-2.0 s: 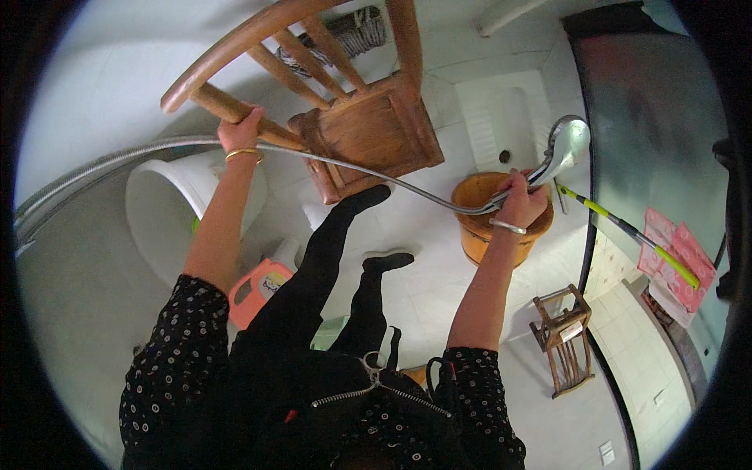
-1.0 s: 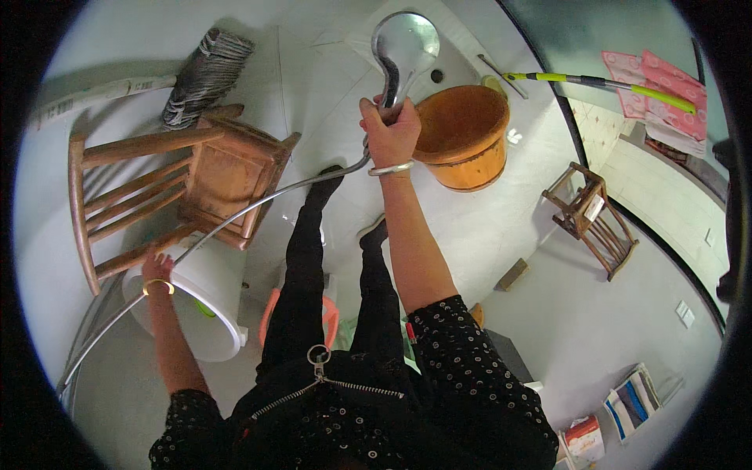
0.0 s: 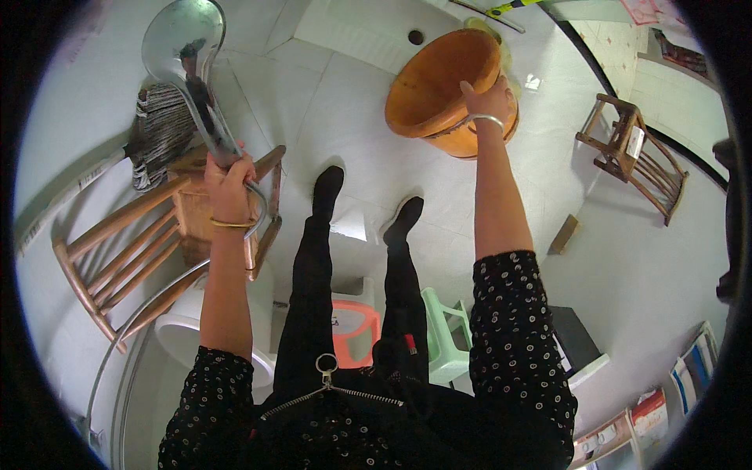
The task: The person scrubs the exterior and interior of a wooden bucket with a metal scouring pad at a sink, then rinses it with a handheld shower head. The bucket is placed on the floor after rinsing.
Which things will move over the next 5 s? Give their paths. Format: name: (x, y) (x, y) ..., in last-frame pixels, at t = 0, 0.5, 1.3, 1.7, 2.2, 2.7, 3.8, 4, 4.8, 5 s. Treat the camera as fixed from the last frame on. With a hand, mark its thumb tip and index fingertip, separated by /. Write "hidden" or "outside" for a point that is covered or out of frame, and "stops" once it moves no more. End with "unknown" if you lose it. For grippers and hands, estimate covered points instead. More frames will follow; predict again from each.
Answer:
chrome handheld shower head: (193, 68) (209, 71) (244, 119) (330, 170) (366, 204) (371, 214) (204, 179) (205, 172) (200, 177) (202, 178)
wooden bucket: (450, 92) (464, 100) (487, 145) (481, 156) stops
left hand: (246, 158)/(238, 144) (233, 153)/(243, 160) (251, 188)/(264, 190) (318, 217)/(305, 218) (343, 222)/(320, 218) (350, 224)/(333, 214) (236, 208)/(269, 203) (234, 202)/(269, 199) (238, 204)/(274, 198) (239, 204)/(277, 199)
right hand: (463, 85)/(503, 79) (491, 110)/(509, 109) (506, 191)/(508, 189) (484, 205)/(482, 204) (439, 221)/(435, 225) (369, 209)/(360, 218) (333, 105)/(335, 113) (334, 110)/(337, 117) (326, 115)/(325, 120) (323, 114)/(323, 120)

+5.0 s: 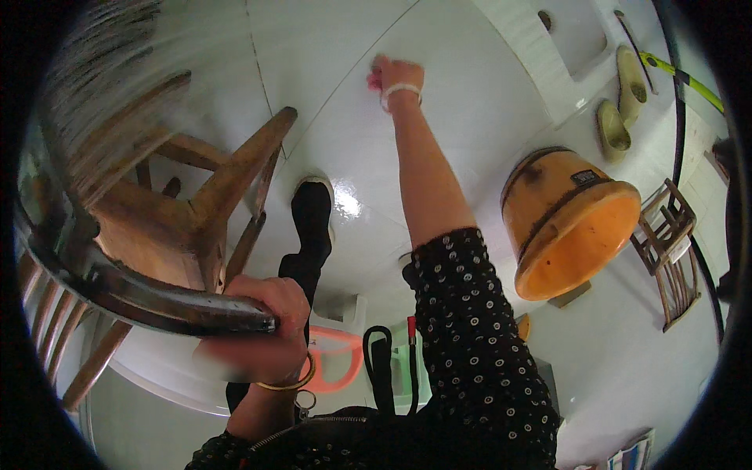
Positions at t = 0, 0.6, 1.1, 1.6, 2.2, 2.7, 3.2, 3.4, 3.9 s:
chrome handheld shower head: (85, 273) (71, 263) (85, 259) (89, 204) (175, 159) (206, 106) hidden hidden hidden
wooden bucket: (569, 223) (569, 223) (569, 223) (569, 223) (569, 223) (559, 221) (571, 226) (574, 243) (487, 312)
left hand: (185, 355)/(272, 305) (175, 345)/(266, 307) (188, 336)/(267, 309) (198, 304)/(234, 281) (275, 338)/(339, 307) (260, 332)/(320, 293) (200, 428)/(284, 377) (131, 416)/(249, 379) (185, 346)/(311, 297)
right hand: (380, 74)/(375, 83) (384, 99)/(380, 107) (346, 167)/(344, 162) (408, 83)/(399, 86) (482, 148)/(488, 135) (495, 248)/(520, 235) (521, 263)/(527, 254) (534, 290)/(538, 283) (442, 335)/(448, 329)

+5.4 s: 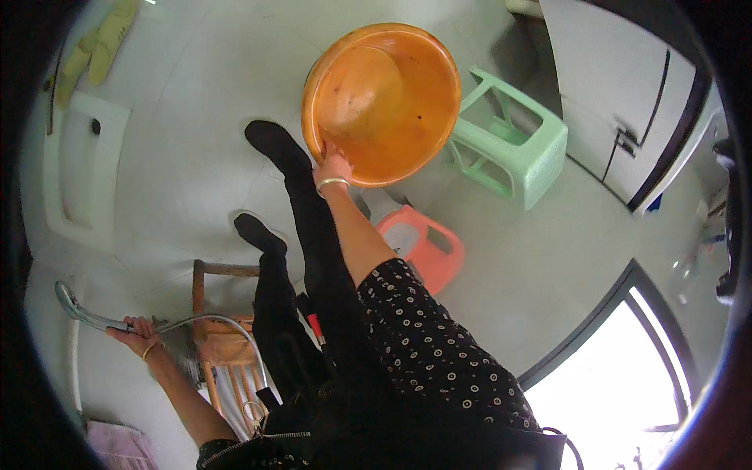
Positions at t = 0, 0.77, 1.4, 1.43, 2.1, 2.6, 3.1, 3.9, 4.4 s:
chrome handheld shower head: (82, 311) (82, 310) (74, 109) (96, 81) (604, 66) (654, 117) (616, 139) (397, 19) (410, 47)
wooden bucket: (381, 105) (398, 143) (397, 149) stops
left hand: (105, 329)/(127, 321) (110, 333)/(132, 330) (80, 235)/(76, 236) (84, 218)/(78, 221) (219, 234)/(214, 241) (188, 292)/(210, 317) (213, 285)/(228, 310) (335, 305)/(324, 312) (369, 322)/(352, 320)
right hand: (323, 163)/(330, 143) (374, 220)/(373, 199) (99, 214)/(106, 159) (81, 213)/(94, 151) (487, 5)/(503, 32) (576, 13)/(578, 50) (561, 97)/(558, 112) (409, 85)/(432, 75) (429, 105)/(446, 98)

